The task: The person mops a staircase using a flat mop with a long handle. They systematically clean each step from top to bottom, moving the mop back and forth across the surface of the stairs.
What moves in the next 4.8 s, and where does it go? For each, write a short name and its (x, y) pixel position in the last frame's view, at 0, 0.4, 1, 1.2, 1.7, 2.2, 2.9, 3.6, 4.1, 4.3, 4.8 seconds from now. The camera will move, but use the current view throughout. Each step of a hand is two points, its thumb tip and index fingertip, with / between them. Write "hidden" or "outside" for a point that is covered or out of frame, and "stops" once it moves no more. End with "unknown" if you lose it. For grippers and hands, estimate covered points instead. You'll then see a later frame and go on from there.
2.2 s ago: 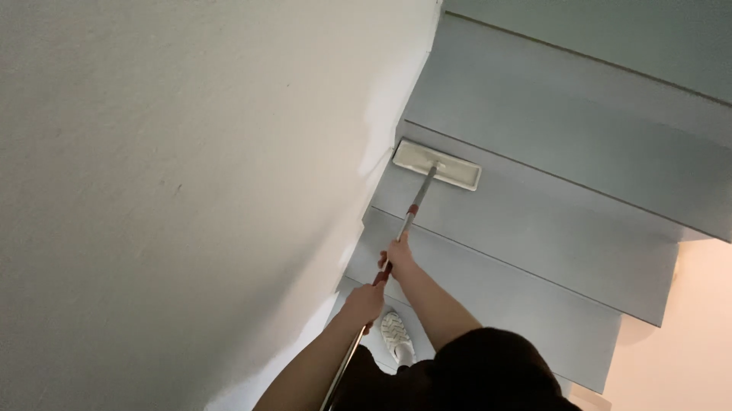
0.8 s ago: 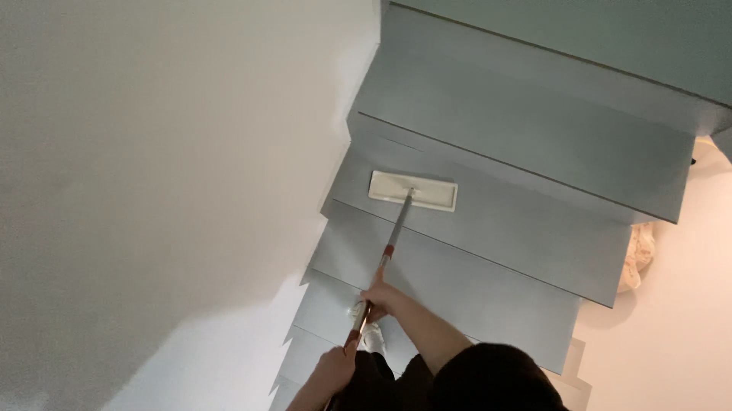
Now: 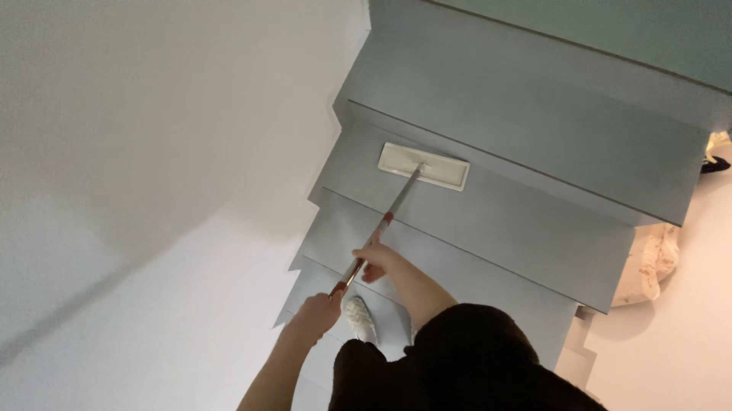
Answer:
long-handled flat mop with white head: (420, 170) (427, 201) (454, 198) (464, 199) (494, 185) (537, 194) (568, 226) (506, 250) (509, 152) (513, 153) (480, 144)
left hand: (343, 294)/(334, 304) (334, 331)/(332, 342) (360, 303)/(359, 301) (377, 293)/(363, 304) (409, 287)/(403, 296) (451, 298)/(431, 309) (467, 318)/(448, 328) (376, 347)/(374, 351) (367, 313)/(357, 342) (383, 290)/(372, 317) (382, 287)/(370, 310)
right hand: (349, 254)/(365, 252) (350, 287)/(381, 262) (376, 262)/(405, 247) (388, 260)/(411, 258) (426, 254)/(441, 247) (460, 262)/(482, 246) (481, 291)/(503, 280) (403, 309)/(436, 294) (399, 260)/(434, 236) (412, 241)/(442, 219) (402, 242)/(428, 218)

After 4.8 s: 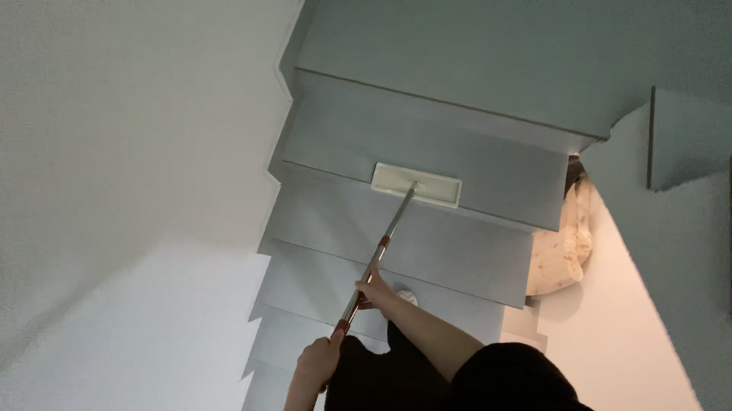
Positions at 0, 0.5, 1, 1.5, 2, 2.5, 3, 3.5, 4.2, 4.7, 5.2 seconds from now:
long-handled flat mop with white head: (414, 188) (379, 188) (355, 193) (344, 165) (351, 150) (357, 184) (376, 176) (397, 144) (403, 168) (409, 184) (428, 152)
left hand: (341, 328)/(333, 350) (329, 336)/(331, 330) (287, 338)/(293, 327) (295, 277)/(289, 296) (303, 260)/(296, 279) (297, 326)/(295, 342) (312, 309)/(302, 329) (343, 252)/(333, 273) (333, 301)/(322, 322) (330, 330)/(318, 354) (363, 292)/(356, 301)
right hand: (355, 283)/(378, 256) (333, 294)/(350, 269) (299, 290)/(300, 296) (294, 249)/(306, 245) (317, 240)/(313, 227) (295, 302)/(303, 298) (313, 294)/(315, 280) (349, 248)/(347, 227) (349, 278)/(344, 257) (351, 296)/(346, 279) (379, 263)/(376, 247)

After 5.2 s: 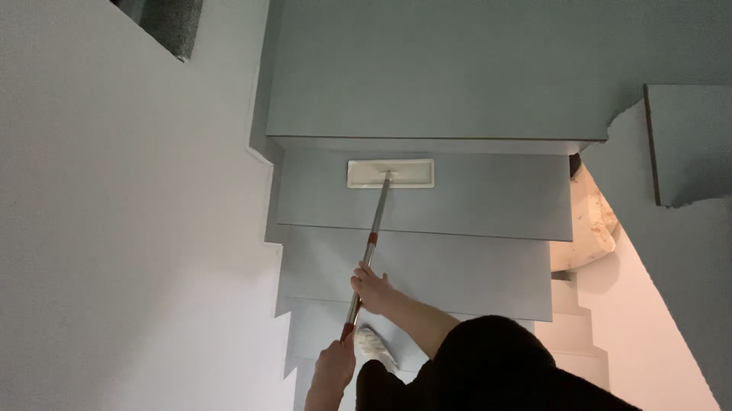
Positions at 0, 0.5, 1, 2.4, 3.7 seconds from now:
long-handled flat mop with white head: (389, 177) (392, 173) (405, 197) (447, 166) (481, 180)
left hand: (349, 340)/(346, 346) (353, 320)/(351, 336) (361, 358)/(350, 358) (421, 333)/(420, 313) (451, 329)/(439, 344)
right hand: (361, 304)/(356, 287) (360, 299)/(358, 284) (363, 340)/(364, 316) (427, 290)/(417, 270) (457, 281)/(449, 281)

